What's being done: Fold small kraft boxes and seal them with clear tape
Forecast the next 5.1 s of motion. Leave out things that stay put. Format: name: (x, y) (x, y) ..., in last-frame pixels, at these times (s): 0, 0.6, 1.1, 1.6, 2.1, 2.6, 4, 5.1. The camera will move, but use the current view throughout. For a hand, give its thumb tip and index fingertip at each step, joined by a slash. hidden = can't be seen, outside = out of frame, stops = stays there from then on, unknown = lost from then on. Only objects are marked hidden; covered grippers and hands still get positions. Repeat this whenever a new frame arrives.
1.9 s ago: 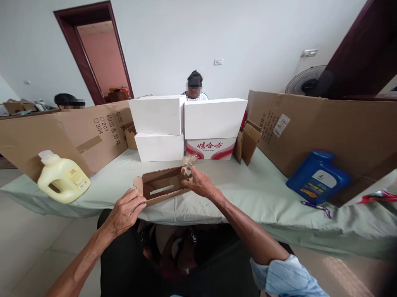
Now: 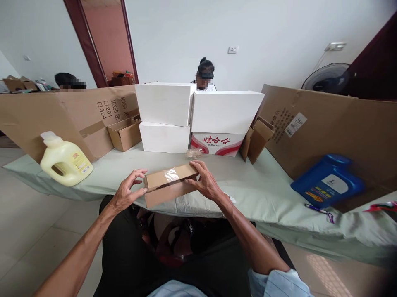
small kraft box: (171, 184) (172, 182) (169, 179) (167, 179) (165, 180) (164, 180) (166, 177) (164, 174)
left hand: (146, 186)/(143, 180) (156, 191)/(156, 187) (153, 184)/(153, 172) (150, 180)/(153, 177) (158, 164)/(163, 165) (162, 156)/(157, 159) (163, 151)/(162, 151) (166, 168)/(169, 165)
right hand: (185, 179)/(187, 163) (187, 169)/(184, 158) (181, 162)/(181, 152) (186, 166)/(182, 155) (174, 167)/(169, 159) (172, 167)/(169, 161) (169, 154)/(170, 157) (195, 154)/(193, 155)

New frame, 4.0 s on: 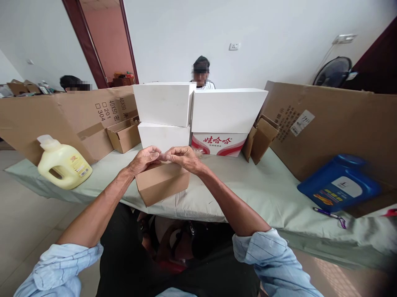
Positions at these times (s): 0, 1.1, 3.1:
left hand: (159, 154)/(159, 153) (163, 171)/(167, 168) (152, 186)/(155, 174)
right hand: (165, 157)/(167, 160) (196, 155)/(193, 156) (179, 192)/(181, 190)

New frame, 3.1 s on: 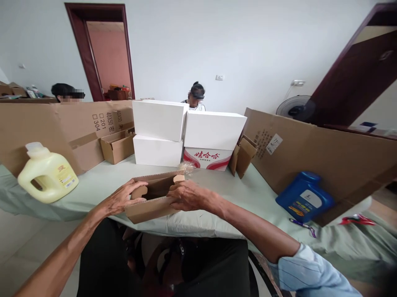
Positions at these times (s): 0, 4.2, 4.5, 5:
small kraft box: (117, 147) (122, 145) (121, 145) (113, 164)
left hand: (147, 197)/(149, 184) (122, 148)/(116, 140) (119, 148)/(113, 147) (97, 170)/(92, 166)
right hand: (172, 203)/(174, 201) (213, 209)/(213, 206) (215, 208)/(215, 209) (218, 207)/(220, 205)

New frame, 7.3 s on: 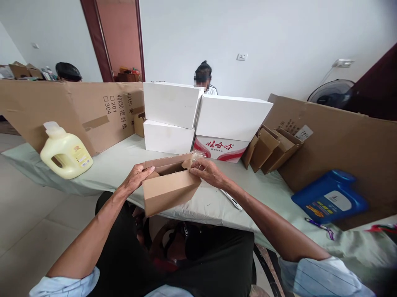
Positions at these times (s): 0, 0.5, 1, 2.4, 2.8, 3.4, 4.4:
small kraft box: (171, 185) (165, 194) (166, 192) (171, 190) (168, 192) (168, 190) (171, 189)
left hand: (158, 166)/(158, 169) (157, 179)/(161, 174) (149, 181)/(155, 174) (152, 183)/(155, 179) (151, 185)/(153, 181) (152, 184)/(154, 180) (155, 179)/(156, 176)
right hand: (190, 169)/(191, 171) (181, 172)/(182, 169) (177, 172)/(178, 175) (179, 143)/(184, 147) unknown

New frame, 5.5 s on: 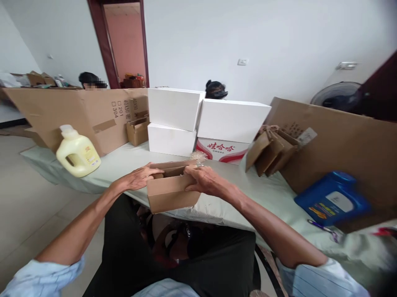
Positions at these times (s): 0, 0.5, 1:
left hand: (157, 177)/(165, 176) (148, 190)/(164, 171) (151, 186)/(163, 170)
right hand: (188, 187)/(187, 179) (191, 179)/(190, 175) (193, 179)/(195, 176)

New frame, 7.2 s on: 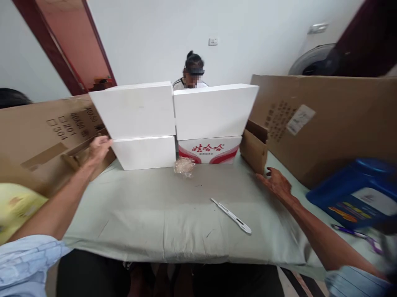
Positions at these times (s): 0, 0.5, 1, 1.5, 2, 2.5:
crumpled ball of clear tape: (184, 167) (184, 167) (184, 167) (186, 166) (192, 167) (184, 182)
left hand: (116, 139)/(113, 137) (126, 226)/(130, 223) (126, 224)/(129, 225) (184, 170)/(185, 161) (193, 172)/(194, 165) (188, 181)/(187, 171)
right hand: (261, 173)/(268, 168) (232, 210)/(234, 206) (224, 208)/(226, 207) (192, 196)/(191, 191) (197, 185)/(195, 178) (193, 171)/(187, 173)

